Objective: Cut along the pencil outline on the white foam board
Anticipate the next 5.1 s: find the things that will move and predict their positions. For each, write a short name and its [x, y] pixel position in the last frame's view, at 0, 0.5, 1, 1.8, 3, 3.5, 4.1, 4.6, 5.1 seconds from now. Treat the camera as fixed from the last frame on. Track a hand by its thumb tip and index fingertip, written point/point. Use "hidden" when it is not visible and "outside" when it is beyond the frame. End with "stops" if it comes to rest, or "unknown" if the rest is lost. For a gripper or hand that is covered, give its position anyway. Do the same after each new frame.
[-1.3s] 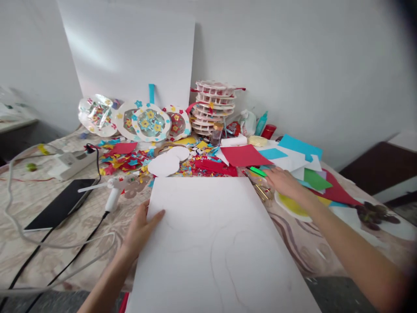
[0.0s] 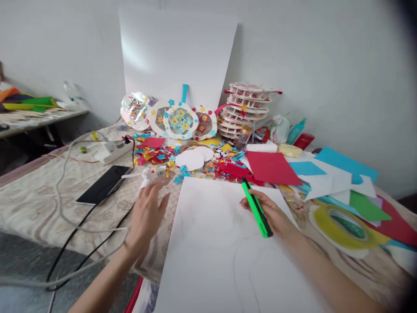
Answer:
green utility knife: [257, 209] [256, 211] [255, 212] [264, 210] [270, 213] [257, 219] [234, 216] [230, 220] [230, 220]
white hot glue gun: [147, 177] [148, 178] [138, 171] [137, 176] stops
left hand: [168, 195]/[166, 185] [150, 186]/[147, 190] [141, 181]/[139, 182] [157, 208]/[158, 206] [186, 201]/[182, 194] [242, 203]/[241, 210] [230, 203]/[225, 208] [206, 211]/[204, 200] [110, 188]/[95, 179]
right hand: [259, 203]/[251, 192] [257, 205]/[249, 196] [255, 206]/[248, 197] [254, 208]/[251, 197] [261, 210]/[255, 206] [246, 222]/[243, 204] [240, 221]/[237, 228] [234, 219]/[230, 225] [235, 218]/[229, 223]

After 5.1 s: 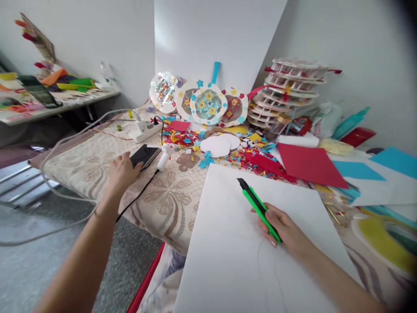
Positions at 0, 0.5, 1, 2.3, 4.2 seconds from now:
left hand: [142, 163]/[129, 154] [151, 158]/[139, 151] [166, 174]/[157, 160] [164, 227]/[164, 239] [208, 216]/[208, 212]

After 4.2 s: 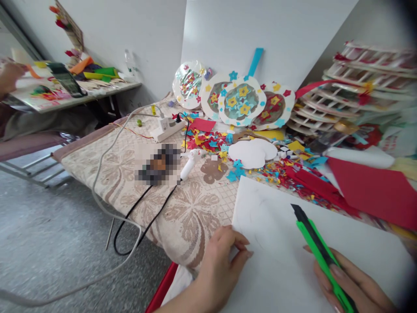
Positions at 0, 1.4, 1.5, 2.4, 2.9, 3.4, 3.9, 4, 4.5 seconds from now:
green utility knife: [323, 256] [325, 259] [327, 260] [330, 260] [332, 260] [331, 259] [332, 255] [342, 256] [355, 259]
left hand: [245, 254]/[247, 249] [260, 241]/[250, 234] [273, 227]/[265, 227] [255, 191]/[257, 193] [252, 184]/[249, 192] [252, 185]/[253, 195] [258, 202]/[255, 204] [257, 204]/[256, 206] [232, 176]/[234, 172]
right hand: [325, 261]/[310, 251] [333, 265]/[314, 259] [333, 267]/[314, 261] [337, 267]/[313, 249] [335, 266]/[317, 252] [338, 267]/[315, 249] [344, 265]/[321, 252] [352, 266]/[330, 255] [361, 267]/[347, 265]

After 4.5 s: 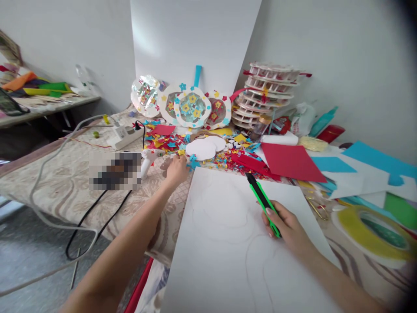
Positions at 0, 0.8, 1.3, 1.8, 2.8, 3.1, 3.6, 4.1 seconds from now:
bunch of blue paper flowers: [193, 162] [193, 161] [193, 158] [189, 164] [197, 159] [188, 140] [182, 142] [182, 142]
single blue paper flower: hidden [196, 170] [196, 170] [196, 170] [196, 170] [196, 170] [192, 152] [183, 152]
left hand: [188, 169]/[189, 165] [194, 161]/[191, 159] [194, 157]/[191, 154] [191, 167]/[188, 163] [198, 161]/[195, 157] [188, 145]/[187, 146] [193, 156]/[192, 152] [139, 159]/[135, 171]
right hand: [265, 208]/[263, 212] [266, 209]/[263, 211] [266, 209]/[264, 211] [266, 209]/[264, 211] [270, 213]/[267, 215] [269, 213]/[267, 215] [268, 214]/[267, 219] [268, 215]/[268, 221]

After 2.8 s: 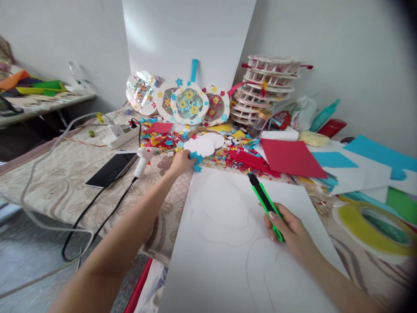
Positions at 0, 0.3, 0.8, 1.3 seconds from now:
bunch of blue paper flowers: [195, 157] [185, 137] [178, 140] [178, 140]
single blue paper flower: [197, 169] [197, 169] [188, 150] [179, 150]
left hand: [196, 160]/[192, 155] [185, 143]/[184, 144] [190, 154]/[189, 150] [133, 159]/[129, 171]

